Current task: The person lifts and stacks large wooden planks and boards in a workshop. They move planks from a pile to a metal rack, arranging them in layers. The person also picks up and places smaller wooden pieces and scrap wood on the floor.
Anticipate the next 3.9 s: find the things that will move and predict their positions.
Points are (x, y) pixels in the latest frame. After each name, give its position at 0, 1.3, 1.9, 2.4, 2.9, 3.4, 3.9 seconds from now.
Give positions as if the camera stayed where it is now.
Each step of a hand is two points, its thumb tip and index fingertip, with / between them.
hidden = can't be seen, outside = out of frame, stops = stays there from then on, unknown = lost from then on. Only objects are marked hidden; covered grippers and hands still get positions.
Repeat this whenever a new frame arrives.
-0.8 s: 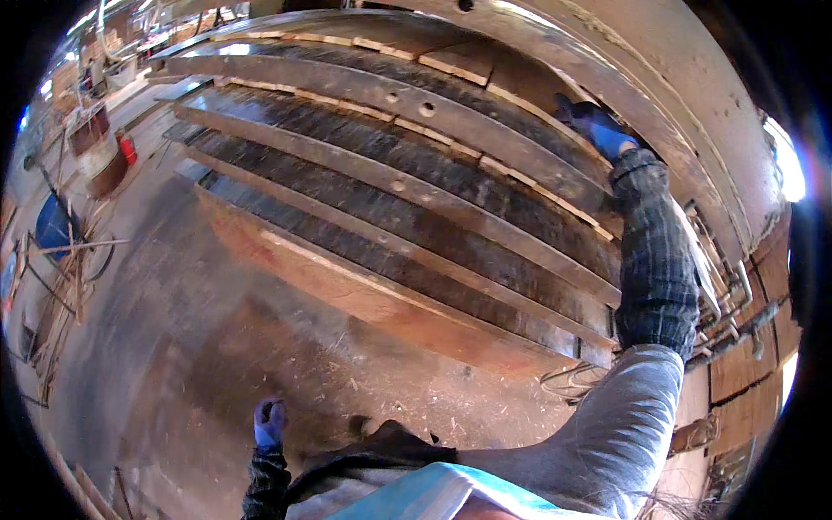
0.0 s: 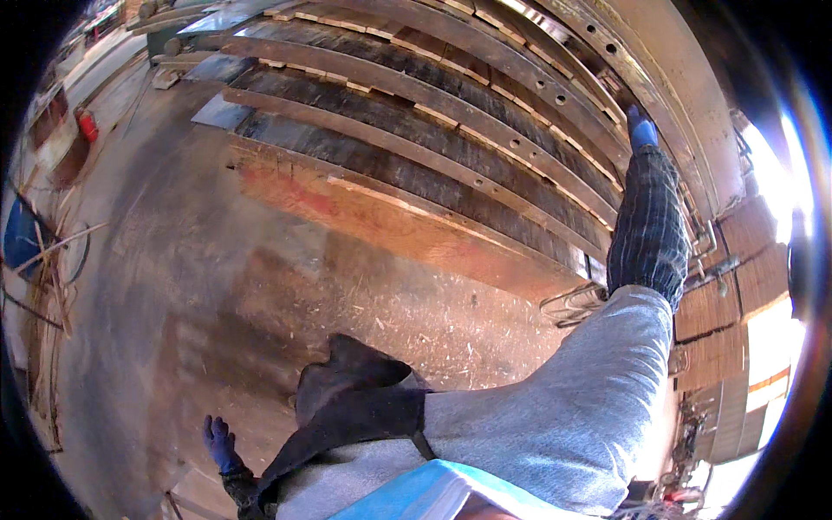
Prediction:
long thin wooden stick: (58, 244) (58, 244) (58, 244) (58, 244) (58, 244) (62, 258) (132, 97)
left hand: (216, 423)/(208, 416) (156, 319)/(155, 312) (100, 293)/(103, 290) (70, 238)/(74, 241) (33, 266)/(27, 263) (29, 301)/(27, 303) (76, 152)/(75, 160)
right hand: (625, 102)/(630, 102) (291, 47)/(291, 59) (178, 144)/(179, 151) (139, 159)/(142, 162) (88, 172)/(92, 173) (102, 177)/(108, 176) (113, 118)/(118, 122)

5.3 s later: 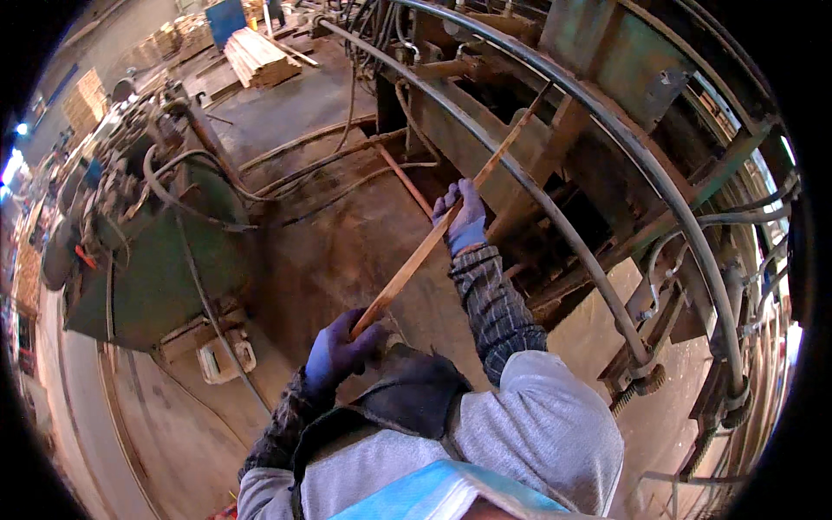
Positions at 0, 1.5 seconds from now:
long thin wooden stick: (451, 216) (446, 193)
left hand: (377, 330)/(373, 319) (335, 217)/(348, 224)
right hand: (468, 181)/(462, 185) (491, 145)/(486, 147)

